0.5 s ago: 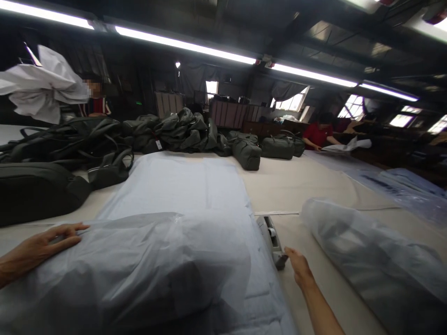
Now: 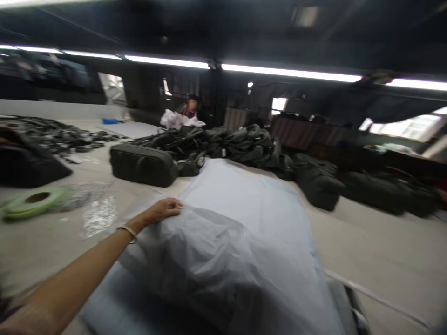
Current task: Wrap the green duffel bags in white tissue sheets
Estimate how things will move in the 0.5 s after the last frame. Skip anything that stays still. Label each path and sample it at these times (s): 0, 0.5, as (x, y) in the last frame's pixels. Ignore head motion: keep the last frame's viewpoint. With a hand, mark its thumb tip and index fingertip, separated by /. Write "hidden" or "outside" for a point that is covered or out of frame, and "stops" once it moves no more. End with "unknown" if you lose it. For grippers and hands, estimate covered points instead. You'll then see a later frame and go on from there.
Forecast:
green duffel bag wrapped in white tissue: (220, 270) (185, 251)

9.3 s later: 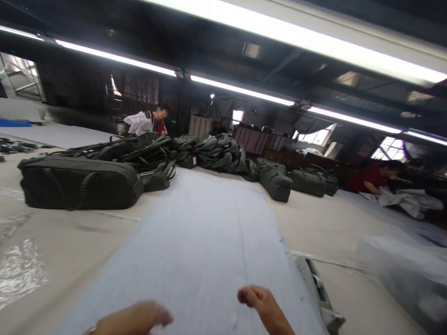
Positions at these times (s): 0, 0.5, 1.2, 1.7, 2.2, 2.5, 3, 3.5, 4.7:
white tissue sheet: (206, 247) (206, 247) (200, 240) (198, 244) (187, 242) (188, 241) (181, 237) (183, 236) (196, 222)
left hand: (173, 323)/(183, 292) (227, 243)/(222, 225) (219, 237)/(222, 230) (215, 236)/(217, 232) unknown
right hand: (245, 287)/(241, 300) (250, 240)/(257, 231) (263, 243)/(261, 242) unknown

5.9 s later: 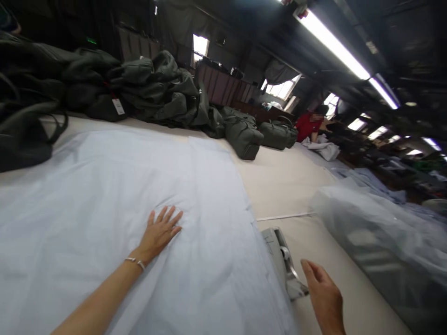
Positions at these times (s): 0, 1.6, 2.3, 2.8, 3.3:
right hand: (298, 262)/(297, 262) (245, 216)/(247, 221) (192, 189)/(199, 185) (196, 184)/(204, 176) (192, 175)/(193, 175)

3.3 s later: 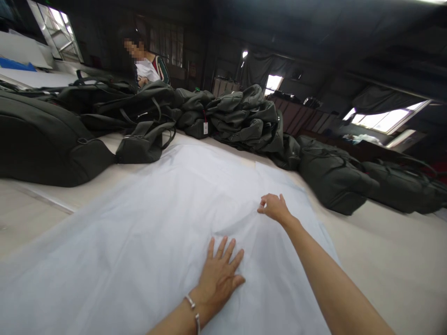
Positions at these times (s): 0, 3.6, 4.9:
left hand: (247, 278)/(245, 251) outside outside
right hand: (261, 209)/(262, 209) (222, 321)/(230, 286) unknown

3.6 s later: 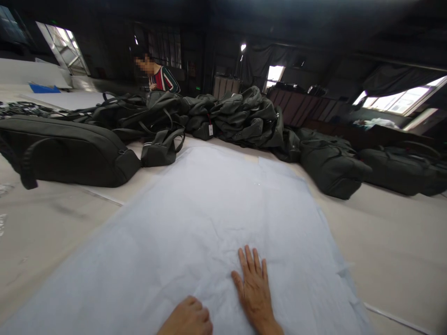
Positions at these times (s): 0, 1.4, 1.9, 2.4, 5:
left hand: outside/(215, 325) outside/(234, 286) outside/(237, 289) outside/(238, 291) outside

